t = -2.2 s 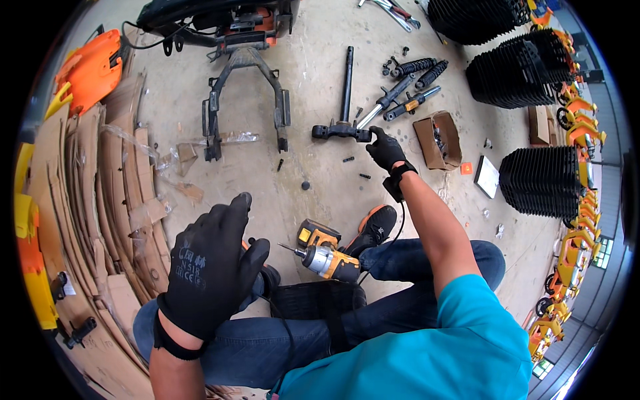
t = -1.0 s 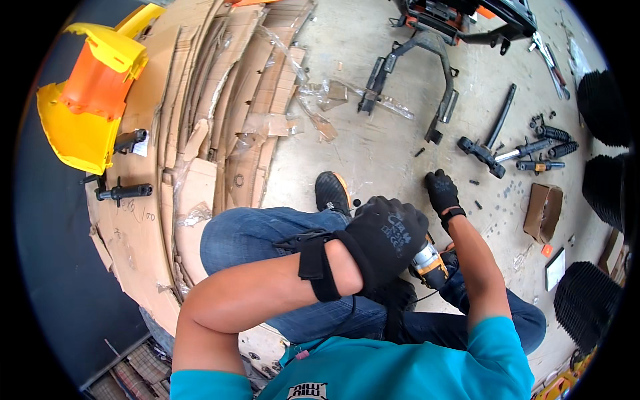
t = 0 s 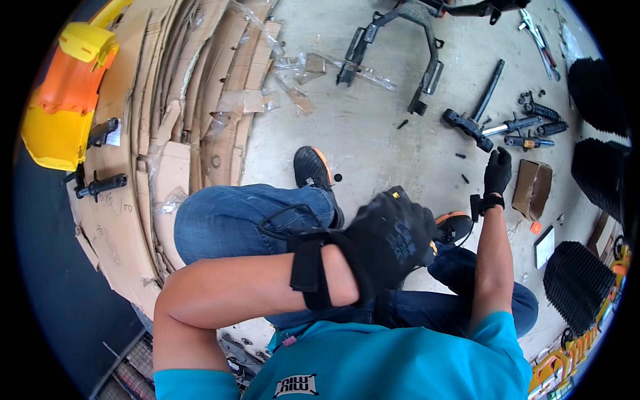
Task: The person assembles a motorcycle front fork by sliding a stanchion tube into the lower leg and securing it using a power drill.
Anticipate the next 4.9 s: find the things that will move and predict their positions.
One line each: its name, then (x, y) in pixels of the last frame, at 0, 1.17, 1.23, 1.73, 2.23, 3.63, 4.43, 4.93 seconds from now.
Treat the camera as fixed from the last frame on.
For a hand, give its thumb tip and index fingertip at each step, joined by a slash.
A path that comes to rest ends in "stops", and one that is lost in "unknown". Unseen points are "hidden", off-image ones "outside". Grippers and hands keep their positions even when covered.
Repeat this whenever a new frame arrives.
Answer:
black and chrome front fork assembly: (82, 170) (82, 170) (82, 170) (82, 170) (82, 170) (100, 201) (119, 186) (130, 182)
left hand: (405, 237)/(413, 214) (423, 128)/(415, 107) (418, 115)/(408, 92) (413, 128)/(403, 104) (42, 155)/(45, 137) (191, 196)/(193, 200) (224, 175)/(218, 179) (235, 172)/(231, 172)
right hand: (492, 151)/(498, 148) (487, 145)/(487, 135) (484, 149)/(484, 137) (486, 209)/(488, 186) (490, 203)/(490, 181) (450, 206)/(445, 186) (451, 210)/(448, 189) (451, 213)/(449, 193)

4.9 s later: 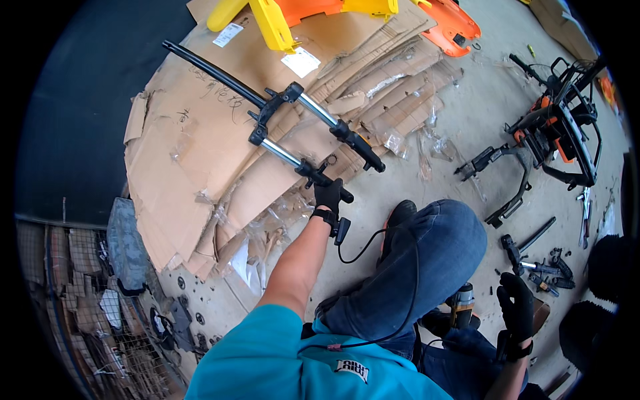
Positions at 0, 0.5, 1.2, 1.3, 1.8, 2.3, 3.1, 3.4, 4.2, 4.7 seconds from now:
black and chrome front fork assembly: (272, 108) (283, 119) (319, 121) stops
metal bearing ring: (331, 160) (331, 160) (331, 160) (331, 160) (331, 160) (317, 166) (288, 178) (209, 70) (214, 46) (285, 99)
left hand: (340, 181)/(335, 178) (336, 181)/(333, 182) (366, 187)/(354, 184) (369, 189)/(356, 183) (320, 167)/(322, 165) (325, 168)/(324, 173) (282, 174)/(286, 180) (204, 75)/(209, 76) (212, 48)/(210, 45) (233, 51)/(235, 55)
right hand: (501, 290)/(505, 277) (498, 291)/(502, 277) (491, 288)/(495, 274) (492, 288)/(496, 274) (485, 292)/(488, 279) stops

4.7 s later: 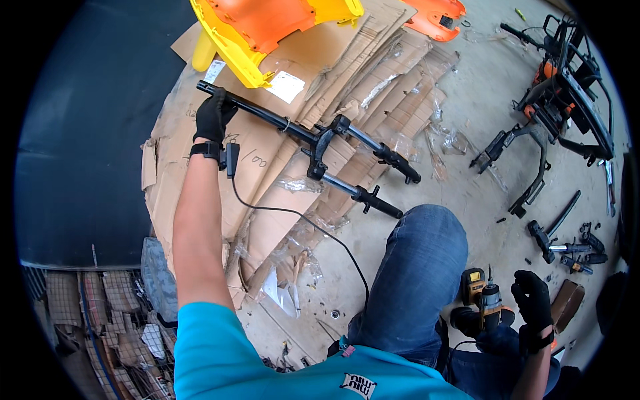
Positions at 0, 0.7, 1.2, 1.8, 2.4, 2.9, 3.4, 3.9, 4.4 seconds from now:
black and chrome front fork assembly: (322, 144) (346, 154) (317, 147) stops
metal bearing ring: (285, 125) (332, 148) (308, 143) hidden hidden hidden hidden hidden hidden
left hand: (222, 89)/(226, 92) (224, 85)/(229, 81) (225, 103)/(226, 102) (342, 175)/(350, 156) (543, 250)/(567, 228) (513, 272)/(520, 258) (503, 258)/(509, 245) (502, 259)/(508, 245) (504, 249)/(518, 227)
right hand: (515, 288)/(519, 276) (516, 289)/(520, 274) (517, 292)/(521, 277) (527, 287)/(533, 275) (536, 311)/(542, 300) (481, 324)/(503, 292) (476, 317)/(497, 285) (475, 319)/(495, 290) (499, 310)/(508, 293)

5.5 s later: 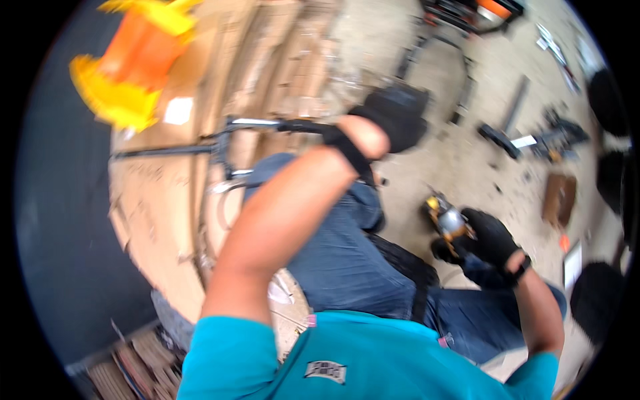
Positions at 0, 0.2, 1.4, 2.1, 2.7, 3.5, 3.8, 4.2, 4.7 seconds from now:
left hand: (424, 126)/(424, 94) (429, 129)/(425, 111) (493, 139)/(500, 127) (497, 147)/(505, 139) (495, 149)/(504, 141) (481, 167)/(484, 158) (485, 169)/(486, 162) (523, 173)/(524, 150) (530, 172)/(532, 154)
right hand: (460, 240)/(464, 218) (463, 239)/(463, 212) (469, 218)/(466, 198) (470, 222)/(471, 203) (474, 218)/(467, 197) (465, 224)/(471, 210) (466, 227)/(468, 208) (479, 226)/(476, 205) (479, 223)/(478, 201)

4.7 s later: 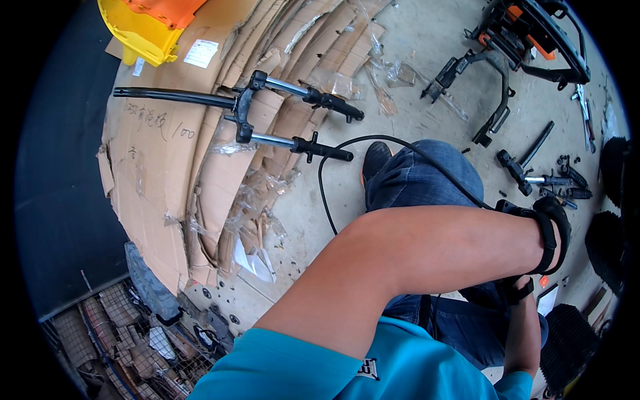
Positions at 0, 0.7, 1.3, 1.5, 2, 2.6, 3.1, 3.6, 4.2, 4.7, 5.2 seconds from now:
black and chrome front fork assembly: (243, 104) (243, 104) (243, 104) (251, 100) (278, 116) (281, 140) (312, 130) (310, 144) (286, 141) (296, 124) (299, 119)
metal bearing ring: hidden hidden hidden hidden (274, 106) (272, 135) (303, 129) hidden hidden (284, 122) (286, 118)
left hand: (542, 214)/(548, 198) (554, 186)/(559, 166) (195, 82)/(200, 90) (177, 82)/(175, 86) (168, 64)/(177, 42) (226, 35)/outside (291, 49)/(307, 13) (291, 25)/(289, 50) (232, 42)/(244, 57) (252, 66)/(256, 39) (265, 73)/(275, 51)
right hand: (486, 246)/(489, 226) (483, 243)/(487, 222) (484, 242)/(491, 221) (485, 243)/(493, 223) (484, 230)/(491, 209) (481, 233)/(490, 210) (485, 236)/(493, 214) (486, 232)/(492, 212) (483, 232)/(492, 209) (481, 234)/(488, 212) (480, 237)/(488, 215)

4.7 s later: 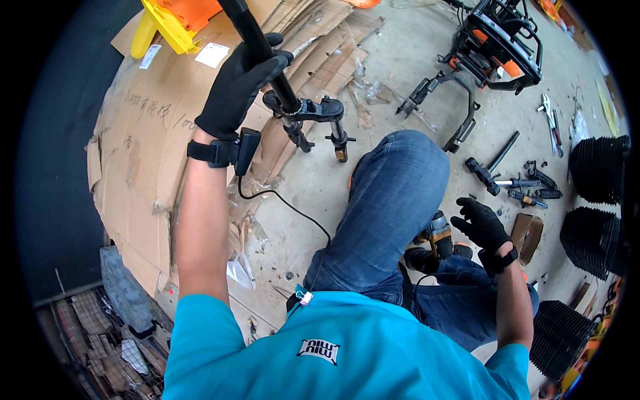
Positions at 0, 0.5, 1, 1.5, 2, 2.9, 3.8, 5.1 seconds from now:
black and chrome front fork assembly: (303, 109) (303, 109) (303, 113) (303, 115) (302, 122) stops
metal bearing ring: (292, 108) (292, 108) (291, 112) (290, 114) stops
left hand: (278, 59)/(279, 42) (283, 69)/(289, 55) (287, 76)/(292, 64) (286, 77)/(292, 65) (277, 87)/(285, 76) (280, 95)/(285, 81) (281, 94)/(284, 77) (291, 84)/(293, 77)

